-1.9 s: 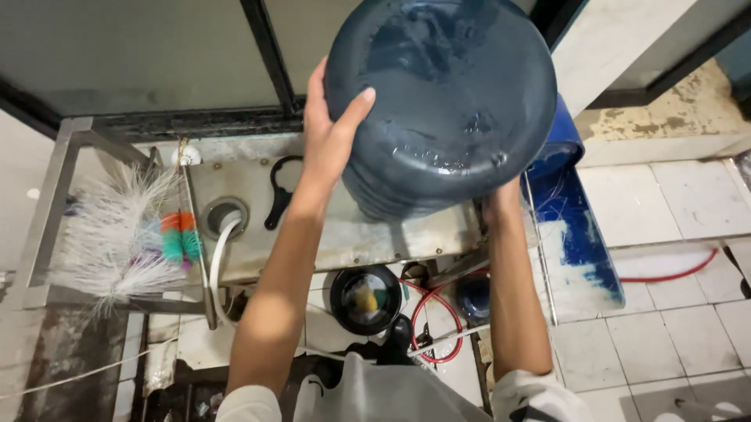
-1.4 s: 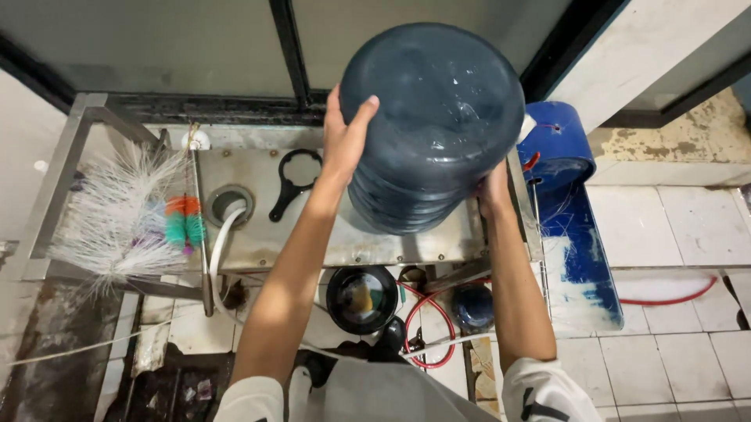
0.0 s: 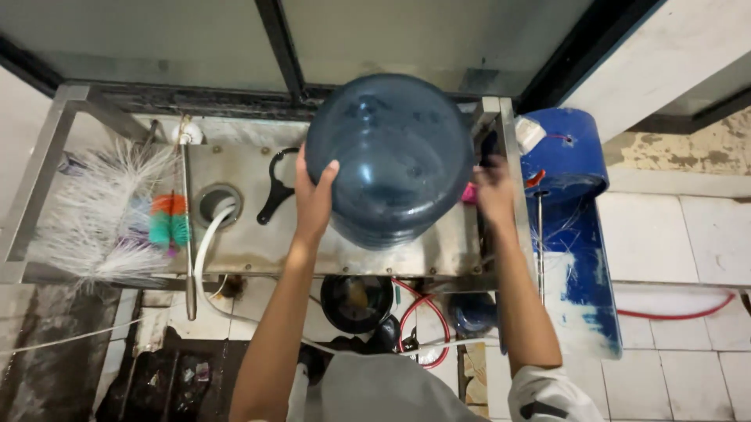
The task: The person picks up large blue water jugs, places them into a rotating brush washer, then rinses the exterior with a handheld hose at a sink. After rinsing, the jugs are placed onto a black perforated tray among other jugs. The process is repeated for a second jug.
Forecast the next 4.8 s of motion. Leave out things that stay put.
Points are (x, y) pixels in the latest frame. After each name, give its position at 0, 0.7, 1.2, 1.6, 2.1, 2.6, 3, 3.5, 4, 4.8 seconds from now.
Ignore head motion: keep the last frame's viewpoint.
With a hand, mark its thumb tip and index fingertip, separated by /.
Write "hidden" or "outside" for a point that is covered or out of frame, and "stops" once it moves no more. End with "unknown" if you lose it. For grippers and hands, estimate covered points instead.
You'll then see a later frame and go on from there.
small red valve handle: (535, 179) (528, 193) (522, 184) (522, 184) (522, 184) (522, 184) (522, 184) (530, 199) (539, 180) (539, 177)
left hand: (334, 164)/(315, 139) (320, 158)/(308, 128) (390, 209)/(344, 175) (350, 187)/(307, 160) (323, 151)/(296, 124) (325, 144)/(287, 113) (353, 154)/(327, 109) (411, 185)/(368, 134) (401, 196)/(369, 140) (330, 167)/(305, 139)
right hand: (480, 167)/(492, 159) (528, 189)/(534, 180) (455, 142)/(461, 113) (453, 170)/(466, 139) (436, 186)/(450, 158) (419, 220)/(428, 188) (418, 230)/(430, 194) (531, 201)/(529, 188) (531, 185)/(531, 180) (428, 210)/(420, 209)

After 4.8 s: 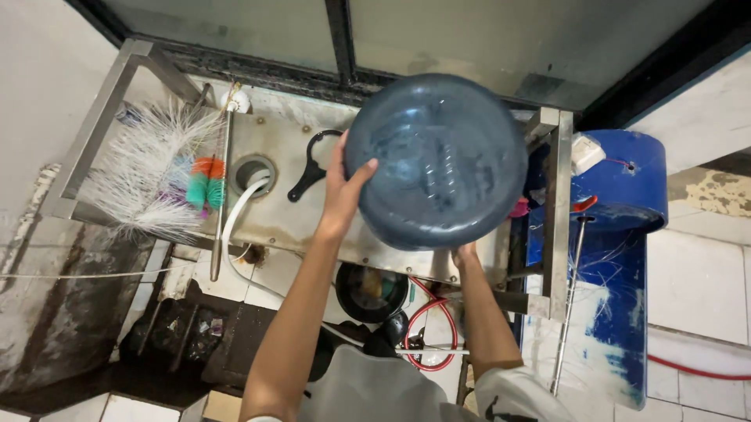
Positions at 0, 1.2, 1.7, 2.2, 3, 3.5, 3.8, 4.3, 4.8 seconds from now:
large blue water jug: (435, 162) outside outside outside outside outside outside outside hidden
left hand: (375, 163)/(355, 129) outside outside outside outside outside outside outside unknown
right hand: (464, 217)/(455, 214) outside outside outside outside outside outside outside unknown

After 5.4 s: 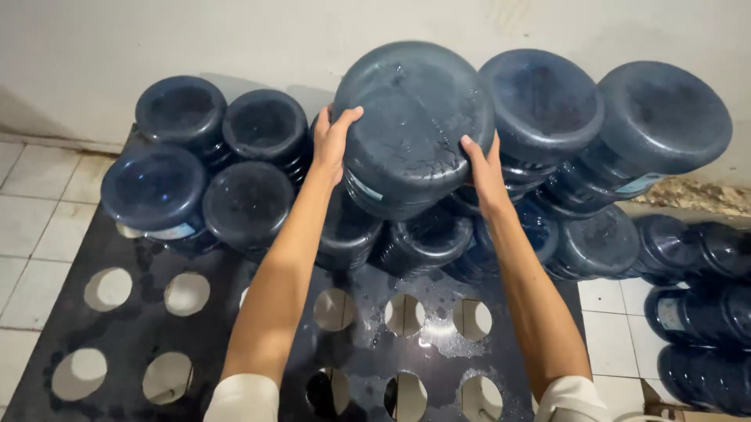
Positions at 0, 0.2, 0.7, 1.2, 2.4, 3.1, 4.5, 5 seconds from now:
large blue water jug: (412, 129) (398, 141) (386, 216) (354, 260) (361, 196) (361, 196) hidden hidden
left hand: (358, 109)/(349, 102) (350, 118)/(341, 112) (360, 193)/(321, 187) (320, 238)/(278, 242) (356, 252)/(330, 235) (415, 328)/(407, 311) outside outside
right hand: (466, 138)/(484, 118) (447, 140)/(466, 127) (429, 210)/(451, 221) (460, 279)/(474, 276) (534, 279)/(557, 245) (529, 392)/(559, 381) outside outside

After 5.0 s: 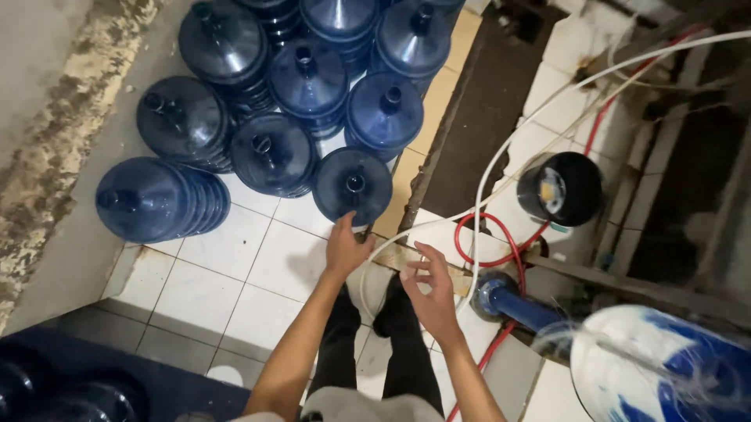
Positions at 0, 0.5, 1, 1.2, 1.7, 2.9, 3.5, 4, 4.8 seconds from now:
large blue water jug: (353, 186) (347, 174) (379, 212) (425, 219) (518, 210) (638, 208) (436, 278) (421, 262) (423, 260)
left hand: (372, 238)/(352, 212) (362, 179)/(346, 159) (418, 204)/(402, 164) (532, 195)/(510, 141) outside outside outside (658, 364)/(647, 359) (659, 367)/(634, 357)
right hand: (402, 274)/(414, 244) (406, 227)/(413, 199) (446, 251)/(460, 224) (520, 255)/(537, 237) (703, 281)/(656, 266) outside/(734, 204) (489, 262)/(453, 243) (465, 293)/(424, 254) (494, 289)/(446, 266)

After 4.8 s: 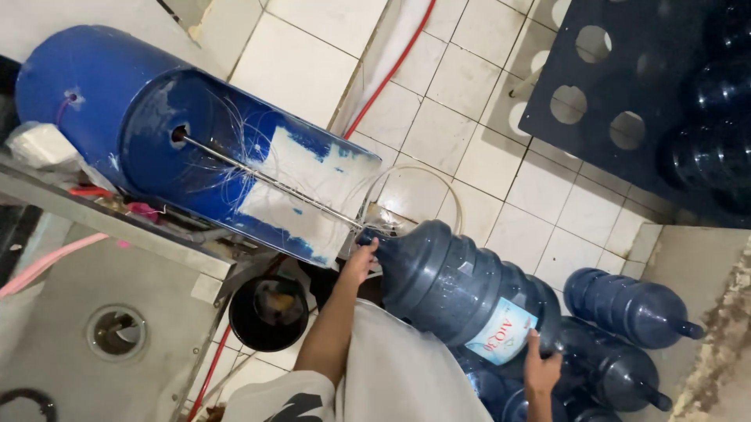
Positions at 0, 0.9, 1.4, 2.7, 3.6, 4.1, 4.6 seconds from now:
large blue water jug: (466, 292) (408, 247) (317, 207) (311, 206) (305, 208) (312, 201) (318, 203)
left hand: (383, 235)/(383, 235) (303, 209)/(301, 202) (254, 163)/(231, 157) (93, 152)/(50, 132) (294, 164)/(270, 134) (279, 198)/(248, 162) (266, 185)/(226, 156)
right hand: (532, 328)/(550, 340) (480, 276)/(497, 282) (371, 249)/(403, 253) (366, 239)/(392, 241) (376, 203)/(402, 217) (362, 242)/(401, 233) (354, 262)/(393, 255)

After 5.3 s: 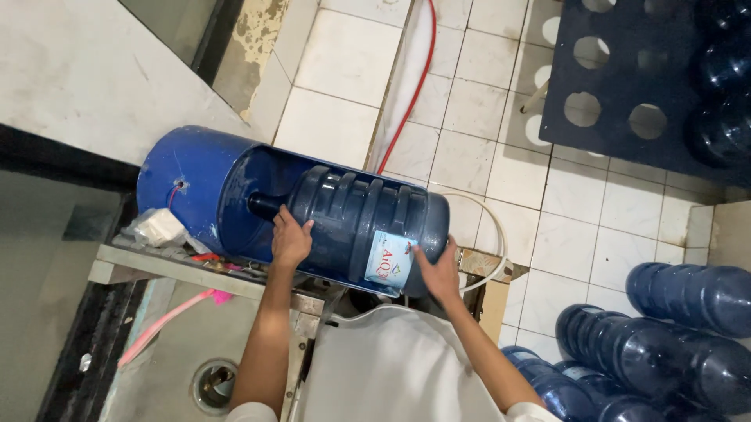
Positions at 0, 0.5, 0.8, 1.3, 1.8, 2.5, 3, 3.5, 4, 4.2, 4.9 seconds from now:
large blue water jug: (364, 230) (359, 230) (359, 226) (363, 232) (362, 232) (364, 236) (384, 242) (448, 256) (583, 319) (620, 343) outside
left hand: (311, 223)/(280, 206) (312, 201)/(282, 187) (312, 211)/(279, 196) (316, 241)/(275, 215) (312, 210)/(280, 195) (180, 232)/(139, 237) (170, 239)/(153, 229) (363, 222)/(360, 236) (463, 271)/(487, 282) (485, 301)/(515, 304) outside
right hand: (415, 247)/(452, 235) (417, 215)/(447, 218) (419, 225)/(451, 219) (408, 278)/(446, 263) (420, 226)/(456, 219) (418, 250)/(456, 243) (445, 257)/(478, 255) (515, 275)/(546, 271) (666, 340)/(722, 342) (702, 378)/outside outside

